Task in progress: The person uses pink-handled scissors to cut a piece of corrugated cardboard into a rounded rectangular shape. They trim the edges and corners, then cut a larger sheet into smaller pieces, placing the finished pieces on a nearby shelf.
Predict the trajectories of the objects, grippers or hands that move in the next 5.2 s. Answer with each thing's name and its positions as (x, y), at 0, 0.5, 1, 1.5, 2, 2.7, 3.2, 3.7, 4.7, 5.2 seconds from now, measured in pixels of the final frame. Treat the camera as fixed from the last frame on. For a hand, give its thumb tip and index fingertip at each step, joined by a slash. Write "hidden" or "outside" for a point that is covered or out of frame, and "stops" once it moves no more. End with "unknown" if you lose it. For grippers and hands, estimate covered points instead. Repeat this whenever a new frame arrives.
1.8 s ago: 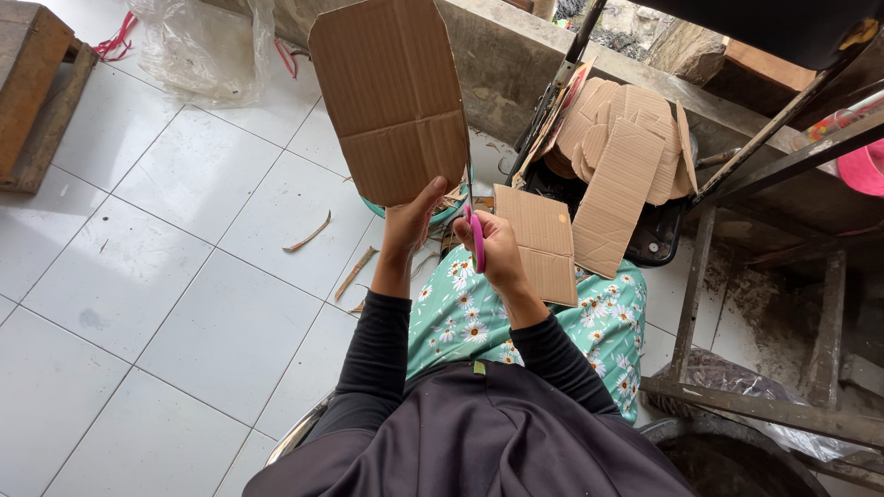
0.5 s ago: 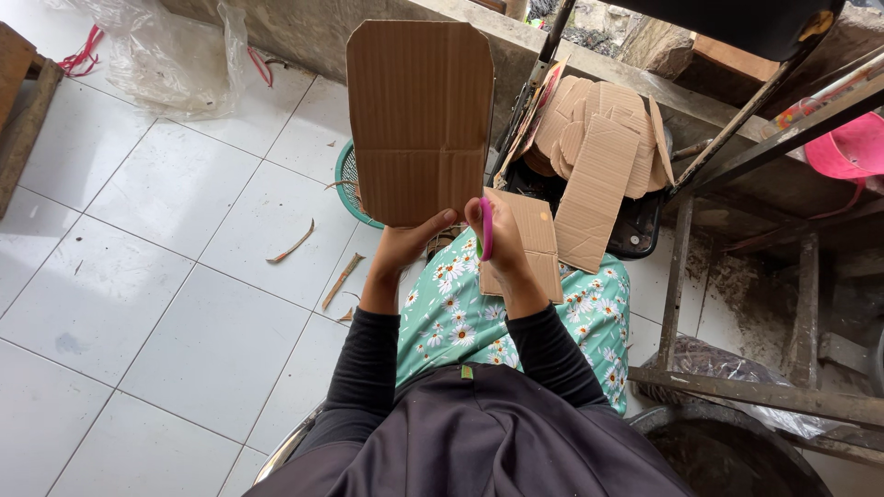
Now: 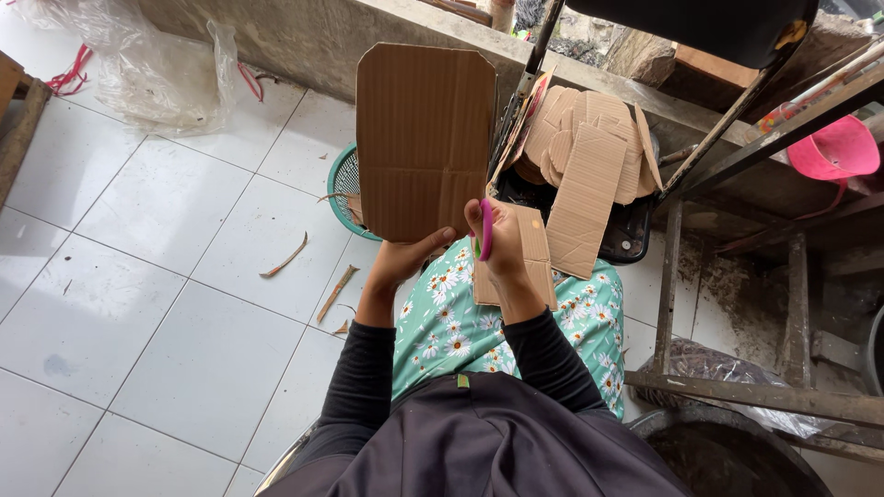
pink-handled scissors: (488, 202) (482, 180) (451, 155) (437, 147) (432, 132) (552, 158) (648, 241) (639, 287) (521, 307) (510, 308)
rounded cardboard piece: (425, 141) (413, 141) (379, 138) (345, 129) (312, 105) (476, 159) (581, 125) (612, 130) stops
rectangular creased cardboard sheet: (525, 257) (525, 257) (525, 257) (525, 257) (525, 257) (525, 257) (525, 257) (522, 231) (471, 160) (427, 192)
left hand: (447, 232)/(446, 216) (438, 232)/(433, 207) (414, 227)/(408, 202) (362, 223)/(358, 199) (313, 193)/(311, 169) (422, 192)/(435, 186) (530, 143)/(532, 142) (488, 210)/(439, 182) (408, 191)/(406, 181) (353, 195)/(361, 210)
right hand: (474, 204)/(474, 222) (471, 182)/(475, 206) (438, 161)/(443, 185) (426, 158)/(431, 176) (419, 142)/(429, 161) (516, 175)/(525, 176) (615, 236)/(610, 240) (607, 283)/(603, 286) (506, 325)/(498, 315) (499, 336)/(489, 324)

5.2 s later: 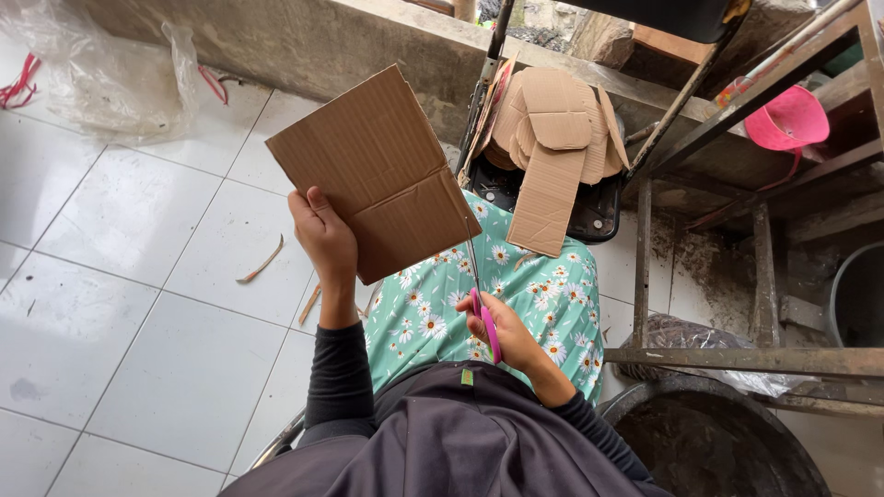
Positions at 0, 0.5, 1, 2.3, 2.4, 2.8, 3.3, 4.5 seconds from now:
pink-handled scissors: (478, 293) (474, 298) (471, 298) (462, 291) (460, 290) (461, 274) (462, 268) (458, 235)
rectangular creased cardboard sheet: (373, 173) (379, 182) (384, 182) (371, 189) (369, 188) (376, 187) (377, 192) (384, 202)
left hand: (312, 188)/(322, 203) (314, 179)/(324, 200) (318, 177)/(328, 198) (313, 184)/(316, 210) (314, 184)/(317, 210) (322, 186)/(322, 205) (327, 186)/(323, 208) (337, 193)/(334, 211)
right hand: (467, 319)/(459, 310) (463, 323)/(461, 318) (466, 326)/(458, 321) (454, 309)/(453, 319) (452, 306)/(448, 313) (454, 287)/(448, 302) (446, 280)/(444, 288) (456, 237)/(452, 257)

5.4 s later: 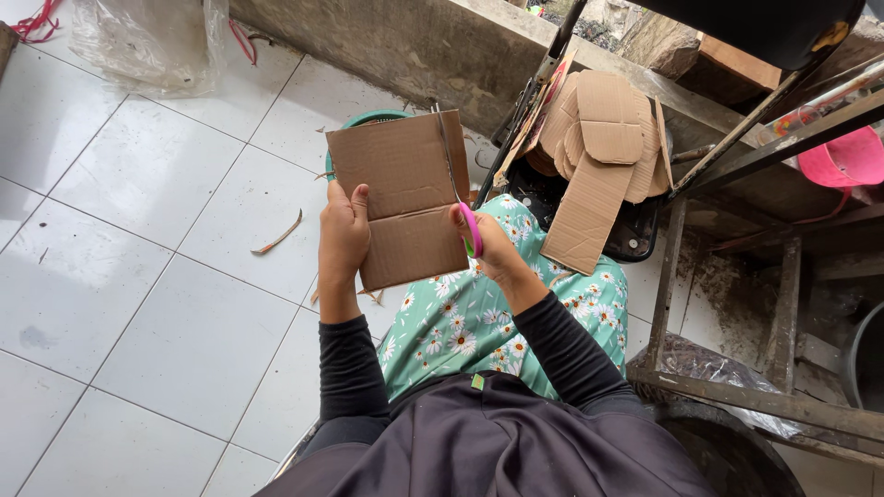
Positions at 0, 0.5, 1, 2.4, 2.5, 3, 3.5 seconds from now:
pink-handled scissors: (461, 204) (447, 142) (396, 134) (443, 137) (443, 137) (456, 143) (445, 176)
rectangular creased cardboard sheet: (398, 197) (395, 150) (348, 146) (373, 135) (374, 135) (379, 133) (349, 144)
left hand: (363, 185)/(357, 198) (320, 242)/(359, 180) (357, 181)/(352, 170) (373, 189)/(371, 177) (373, 188)/(371, 178) (374, 188)/(371, 173) (334, 187)/(360, 151)
right hand: (459, 205)/(462, 227) (444, 142)/(438, 168) (393, 123)/(388, 160) (436, 145)/(431, 165) (435, 146)/(431, 169) (448, 151)/(450, 175) (439, 187)/(431, 204)

